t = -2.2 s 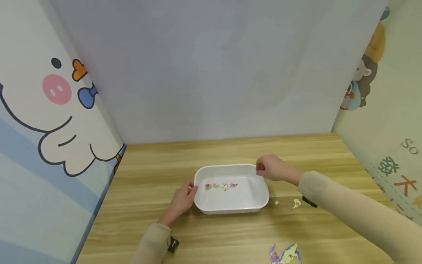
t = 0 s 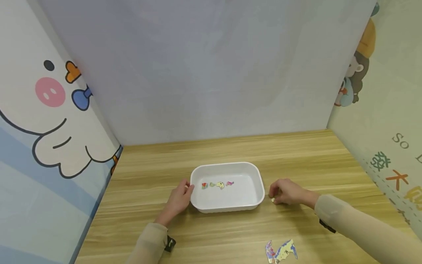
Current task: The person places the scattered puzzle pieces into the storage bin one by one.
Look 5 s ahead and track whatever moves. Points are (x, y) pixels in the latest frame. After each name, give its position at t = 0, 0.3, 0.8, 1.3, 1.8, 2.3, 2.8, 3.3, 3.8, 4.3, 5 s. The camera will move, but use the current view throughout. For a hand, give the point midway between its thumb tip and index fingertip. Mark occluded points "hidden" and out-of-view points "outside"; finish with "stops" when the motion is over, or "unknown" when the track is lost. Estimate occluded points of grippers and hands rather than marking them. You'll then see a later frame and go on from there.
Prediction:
right hand: (266, 196) (267, 196) (267, 193) (267, 189) (267, 182) (263, 175) (254, 171) (244, 172) (238, 176) (233, 177) (231, 180)

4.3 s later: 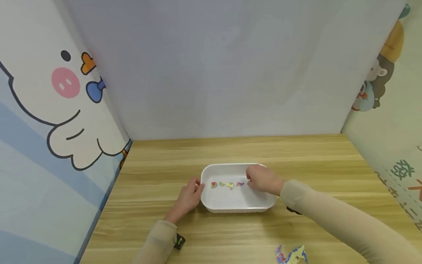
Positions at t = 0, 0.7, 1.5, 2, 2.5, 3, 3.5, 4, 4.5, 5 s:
right hand: (244, 178) (242, 181) (248, 171) (258, 170) (273, 172) (287, 180) (295, 195) (297, 200) stops

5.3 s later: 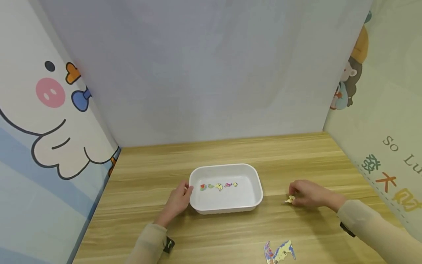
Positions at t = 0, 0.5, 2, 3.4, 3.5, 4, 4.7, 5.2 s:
small yellow puzzle piece: (290, 199) (283, 184) (247, 175) (246, 181) stops
right hand: (284, 195) (277, 181) (244, 174) (243, 179) (243, 179) (244, 180) (247, 173) (254, 167)

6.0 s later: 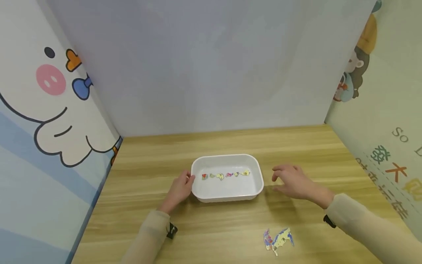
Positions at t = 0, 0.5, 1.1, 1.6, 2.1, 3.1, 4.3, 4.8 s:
purple and pink puzzle piece: (268, 238) (268, 238) (268, 238) (269, 238) (270, 230) (273, 226) (254, 189) (233, 177)
right hand: (267, 183) (265, 212) (262, 230) (260, 235) (260, 227) (266, 221) (249, 187) (231, 177)

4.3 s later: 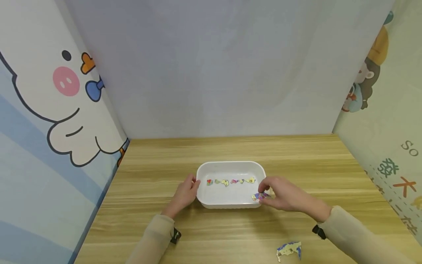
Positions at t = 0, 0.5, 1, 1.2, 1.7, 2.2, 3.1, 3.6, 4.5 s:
purple and pink puzzle piece: (260, 197) (239, 183) (230, 184) (228, 184) (220, 189) (214, 194) (213, 196) (217, 197) (217, 197)
right hand: (254, 194) (237, 183) (226, 182) (224, 182) (216, 186) (213, 191) (213, 192) (224, 177) (265, 174)

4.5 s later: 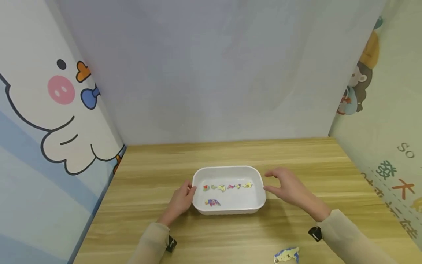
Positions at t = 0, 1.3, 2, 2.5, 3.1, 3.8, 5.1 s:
large yellow and blue puzzle piece: (287, 254) (287, 254) (287, 254) (286, 253) (287, 254) (281, 241) (263, 209)
right hand: (260, 179) (281, 221) (279, 242) (278, 246) (279, 237) (276, 235) (260, 205)

